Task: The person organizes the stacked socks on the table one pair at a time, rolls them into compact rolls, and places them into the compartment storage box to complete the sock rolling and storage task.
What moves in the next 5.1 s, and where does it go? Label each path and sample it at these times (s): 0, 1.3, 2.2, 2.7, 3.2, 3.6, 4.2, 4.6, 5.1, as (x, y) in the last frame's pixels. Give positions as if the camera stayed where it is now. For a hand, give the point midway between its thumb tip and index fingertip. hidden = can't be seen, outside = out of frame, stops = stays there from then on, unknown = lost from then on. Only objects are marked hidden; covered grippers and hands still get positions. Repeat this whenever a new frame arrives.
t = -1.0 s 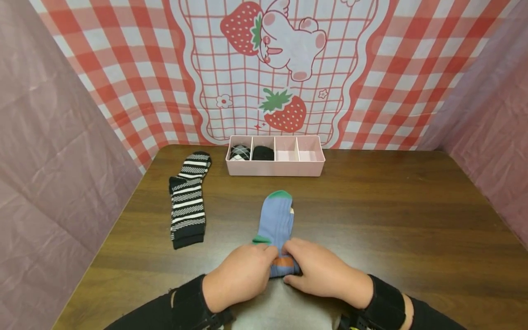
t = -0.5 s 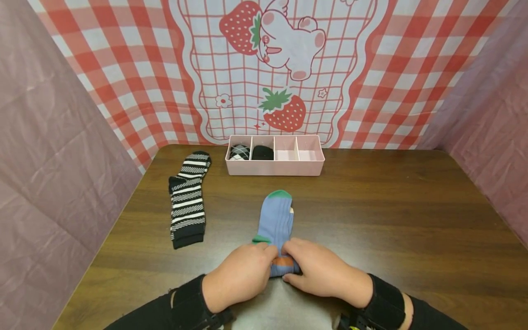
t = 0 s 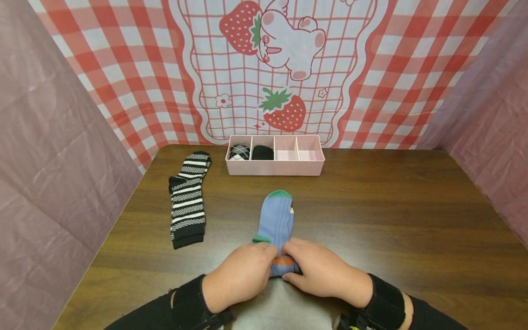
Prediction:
blue socks with green toe: (276, 233) (281, 232) (280, 236) (280, 238) (282, 237) (282, 237) (280, 246) stops
right hand: (289, 270) (287, 255) (287, 264) (285, 261) (285, 259) (286, 254) (286, 263) (288, 268) (286, 263)

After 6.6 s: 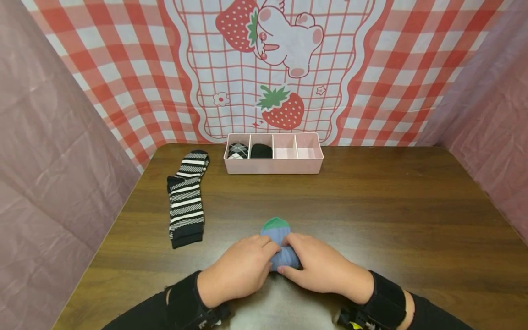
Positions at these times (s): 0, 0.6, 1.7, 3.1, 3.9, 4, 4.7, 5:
blue socks with green toe: (280, 247) (280, 254) (282, 253) (277, 253) (287, 256) (288, 255) (294, 259) (293, 260)
left hand: (281, 256) (281, 250) (286, 256) (275, 245) (280, 260) (281, 261) (285, 262) (273, 244)
right hand: (285, 258) (285, 263) (288, 254) (296, 252) (294, 249) (293, 248) (297, 252) (297, 251)

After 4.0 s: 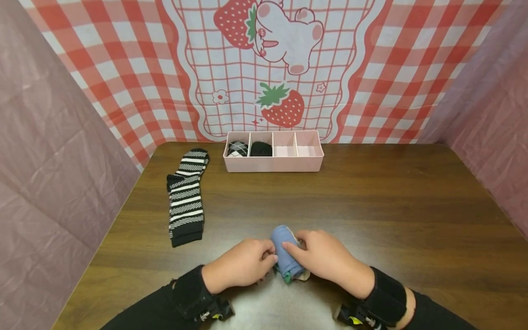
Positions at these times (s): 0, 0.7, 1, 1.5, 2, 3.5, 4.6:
blue socks with green toe: (288, 254) (294, 258) (293, 258) (293, 258) (294, 258) (295, 262) (299, 144)
left hand: (280, 260) (285, 261) (273, 242) (238, 165) (233, 141) (234, 144) (236, 144)
right hand: (293, 247) (297, 250) (297, 250) (296, 248) (297, 249) (300, 255) (302, 146)

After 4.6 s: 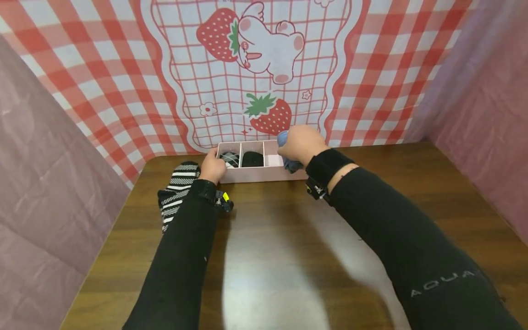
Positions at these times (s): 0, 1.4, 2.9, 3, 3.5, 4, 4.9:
blue socks with green toe: (288, 151) (275, 151) hidden hidden hidden (273, 152) (274, 155)
black and white striped socks: (175, 199) (175, 199) (175, 199) (175, 199) (175, 199) (175, 199) (173, 213)
left hand: (226, 154) (224, 153) (224, 154) (224, 154) (224, 155) (224, 153) (190, 170)
right hand: (291, 153) (271, 160) (273, 154) (273, 153) (272, 148) (270, 157) (198, 222)

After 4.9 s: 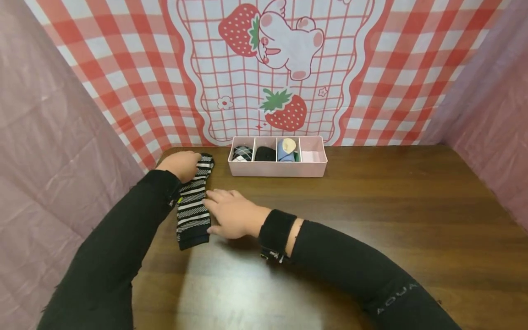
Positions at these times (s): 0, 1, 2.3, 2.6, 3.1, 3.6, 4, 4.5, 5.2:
black and white striped socks: (193, 200) (195, 200) (239, 241) (255, 243) (276, 243) (279, 244) (277, 241) stops
left hand: (205, 163) (203, 175) (243, 206) (260, 207) (279, 206) (282, 225) (283, 268) (286, 292) (282, 285)
right hand: (212, 212) (205, 228) (260, 278) (271, 284) (290, 289) (292, 293) (292, 292) (295, 287) (296, 277)

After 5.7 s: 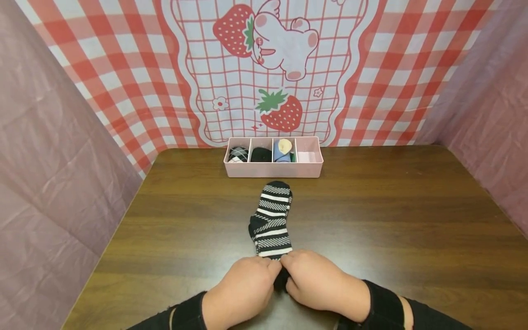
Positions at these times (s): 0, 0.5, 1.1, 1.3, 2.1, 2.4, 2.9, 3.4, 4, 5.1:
left hand: (279, 276) (276, 265) (276, 268) (276, 271) (273, 274) (274, 268) (272, 259) (271, 262) (275, 266) (277, 256)
right hand: (294, 275) (289, 278) (291, 265) (291, 263) (293, 272) (290, 268) (287, 267) (284, 264) (284, 255) (284, 256)

